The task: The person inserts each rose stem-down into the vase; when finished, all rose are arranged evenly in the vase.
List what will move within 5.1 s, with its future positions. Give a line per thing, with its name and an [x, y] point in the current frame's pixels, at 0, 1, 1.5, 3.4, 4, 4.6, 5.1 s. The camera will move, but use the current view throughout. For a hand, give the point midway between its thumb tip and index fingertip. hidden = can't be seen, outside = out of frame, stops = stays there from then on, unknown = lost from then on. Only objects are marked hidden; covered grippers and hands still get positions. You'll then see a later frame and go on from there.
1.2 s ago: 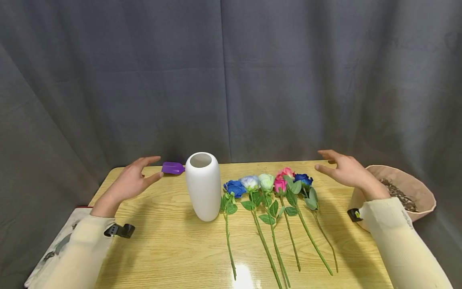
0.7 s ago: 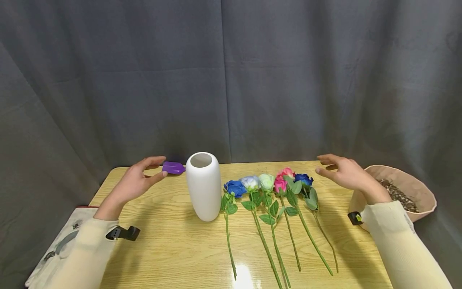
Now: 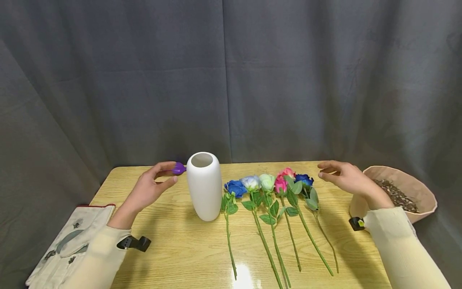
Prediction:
left hand: [181, 170] [192, 171] [194, 172] unknown
right hand: [313, 169] [313, 181] [313, 186] [317, 211] [316, 212] stops

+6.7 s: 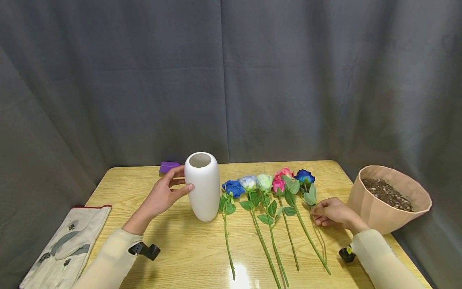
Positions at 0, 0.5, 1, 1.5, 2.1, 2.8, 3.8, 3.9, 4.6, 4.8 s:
dark blue rose: [308, 192] [308, 186] [305, 177] [299, 166] [294, 155] [292, 149] [283, 147] [286, 146] [292, 137] [293, 135]
right hand: [308, 209] [307, 203] [304, 193] [296, 183] [289, 175] [281, 168] [275, 163] [274, 163] [273, 153] [272, 150]

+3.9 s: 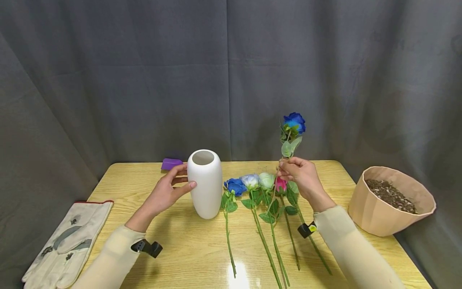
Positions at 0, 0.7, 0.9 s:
dark blue rose: [289, 145] [296, 137] [296, 134]
right hand: [277, 162] [276, 152] [275, 149]

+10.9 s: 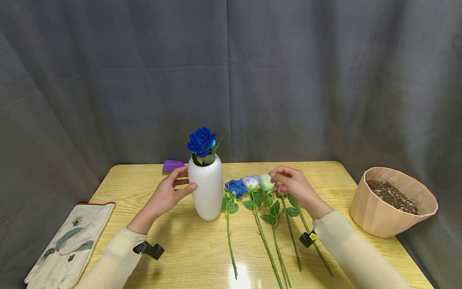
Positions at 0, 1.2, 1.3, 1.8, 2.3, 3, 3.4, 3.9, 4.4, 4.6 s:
right hand: [268, 173] [291, 188] [292, 189] [297, 196] [300, 203] [299, 210] [298, 212] [298, 212] [300, 209] [300, 206]

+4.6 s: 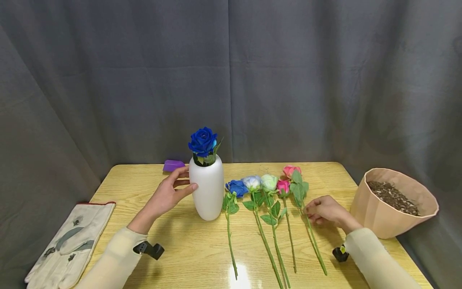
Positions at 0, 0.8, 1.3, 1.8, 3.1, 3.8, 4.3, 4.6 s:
light pink rose: [298, 193] [297, 178] [294, 168] [294, 159] [302, 138] [304, 129] [306, 126] hidden
right hand: [301, 207] [296, 193] [291, 186] [287, 178] [284, 154] [282, 143] [281, 138] unknown

